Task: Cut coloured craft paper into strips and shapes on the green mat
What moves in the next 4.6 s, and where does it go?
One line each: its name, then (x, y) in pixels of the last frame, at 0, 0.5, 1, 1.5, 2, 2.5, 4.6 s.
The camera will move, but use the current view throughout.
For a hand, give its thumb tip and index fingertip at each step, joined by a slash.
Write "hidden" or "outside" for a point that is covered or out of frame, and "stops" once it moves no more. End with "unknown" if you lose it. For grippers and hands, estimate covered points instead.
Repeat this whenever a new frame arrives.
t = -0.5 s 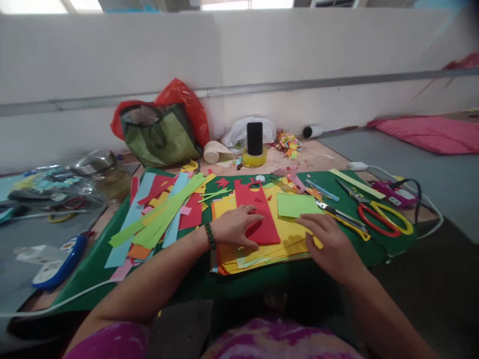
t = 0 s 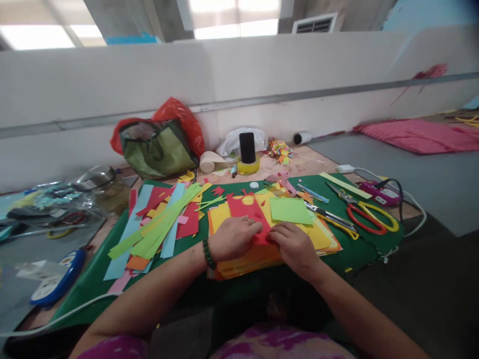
red paper piece with round cut-outs: (251, 216) (274, 217) (258, 227) (260, 229) (262, 229) (260, 230) (246, 208)
left hand: (254, 234)/(254, 233) (258, 215)/(257, 218) (230, 242)/(234, 244) (235, 240)/(230, 247) (236, 236)/(227, 245) (238, 240)/(229, 245) (165, 196)/(144, 183)
right hand: (276, 233)/(266, 238) (297, 229)/(285, 229) (290, 235)/(279, 234) (292, 234)/(288, 239) (290, 229)/(291, 227) (288, 228)/(288, 221) (278, 252)/(274, 249)

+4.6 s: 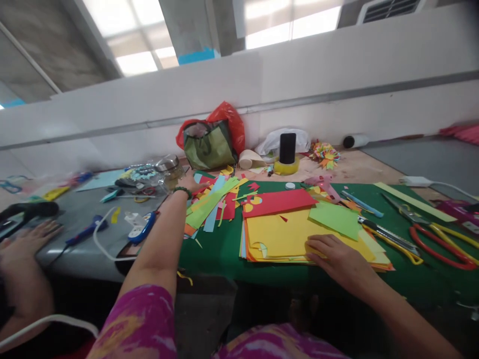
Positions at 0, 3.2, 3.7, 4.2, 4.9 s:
large red paper sheet: (205, 183) (205, 183) (205, 183) (205, 183) (195, 172)
long pink and red paper strip: hidden (182, 178) (173, 168) (155, 124) (216, 208)
left hand: (210, 182)/(196, 170) (183, 179)/(180, 176) (175, 166)/(173, 167) (171, 150)/(167, 138) unknown

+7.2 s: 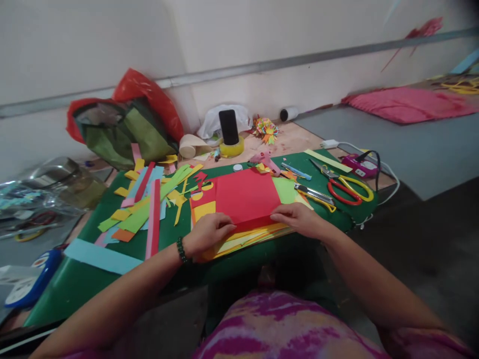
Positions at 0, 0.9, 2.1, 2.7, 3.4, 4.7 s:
left hand: (235, 225)/(232, 232) (229, 224)/(226, 231) (222, 228)/(221, 223) (220, 229)/(221, 222) (220, 227)/(222, 218) (219, 225)/(221, 220)
right hand: (270, 216)/(271, 223) (272, 215)/(274, 221) (274, 215)/(274, 207) (274, 215)/(274, 205) (280, 214)/(278, 202) (279, 214)/(276, 205)

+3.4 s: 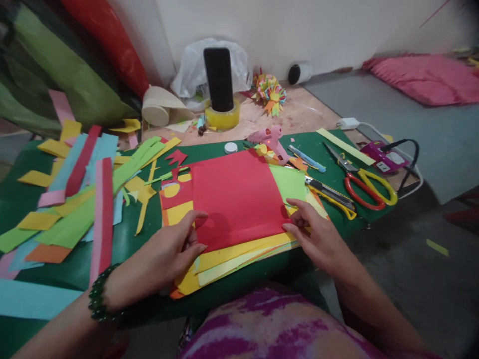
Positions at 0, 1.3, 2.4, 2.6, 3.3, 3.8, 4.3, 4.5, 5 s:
yellow and black utility knife: (332, 197) (332, 197) (332, 197) (332, 197) (332, 197) (332, 197) (332, 197) (334, 196) (335, 209)
left hand: (204, 242)/(207, 223) (202, 240)/(206, 226) (217, 254)/(233, 240) (219, 254)/(234, 241) (195, 268)/(218, 254) (193, 268)/(211, 255) (178, 280)/(207, 261) (226, 261)/(233, 247) (265, 278)/(270, 230)
right hand: (286, 222)/(283, 204) (285, 221)/(280, 207) (272, 240)/(244, 236) (267, 240)/(240, 236) (299, 239)/(272, 232) (327, 242)/(299, 230) (309, 242)/(302, 235) (337, 204)/(335, 197) unknown

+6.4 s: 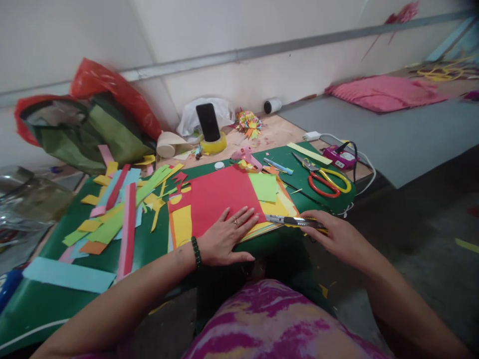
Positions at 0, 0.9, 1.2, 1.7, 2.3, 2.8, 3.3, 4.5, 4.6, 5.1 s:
yellow and black utility knife: (298, 222) (293, 233) (288, 233) (285, 235) (264, 239) (280, 234) (264, 239) (247, 244) (246, 244) (240, 246)
left hand: (257, 261)/(260, 217) (257, 264)/(261, 218) (250, 263)/(254, 217) (227, 272)/(234, 225) (230, 274)/(234, 224) (217, 276)/(224, 227) unknown
right hand: (304, 225)/(300, 221) (298, 236)/(293, 231) (295, 238)/(291, 232) (288, 240)/(284, 234) (274, 245)/(270, 238) (283, 240)/(280, 232) (267, 243)/(265, 237) (252, 251)/(249, 244) (253, 251)/(249, 244) (248, 254)/(244, 247)

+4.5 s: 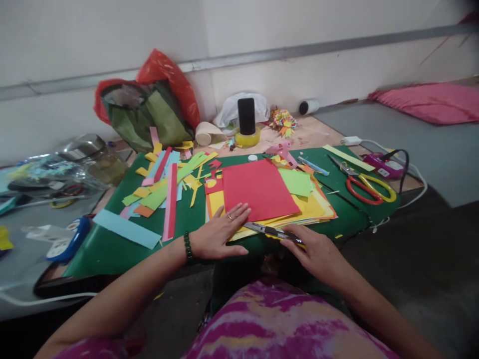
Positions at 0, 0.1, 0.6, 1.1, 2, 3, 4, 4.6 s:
yellow and black utility knife: (276, 233) (275, 233) (269, 234) (266, 235) (303, 217) (316, 192) (316, 192) hidden
narrow red paper strip: hidden hidden hidden hidden hidden (259, 202) (229, 176) (238, 169)
left hand: (248, 255)/(253, 210) (242, 251)/(247, 209) (239, 255)/(243, 212) (238, 256)/(241, 211) (232, 230)/(237, 209) (251, 211)/(246, 213) (230, 162)/(242, 178) (242, 170)/(238, 160)
right hand: (284, 239)/(279, 233) (285, 239)/(279, 233) (279, 240)/(275, 235) (274, 240)/(271, 234) (315, 228)/(311, 219) (268, 196)/(257, 194) (235, 172)/(225, 170) (234, 165)/(237, 159)

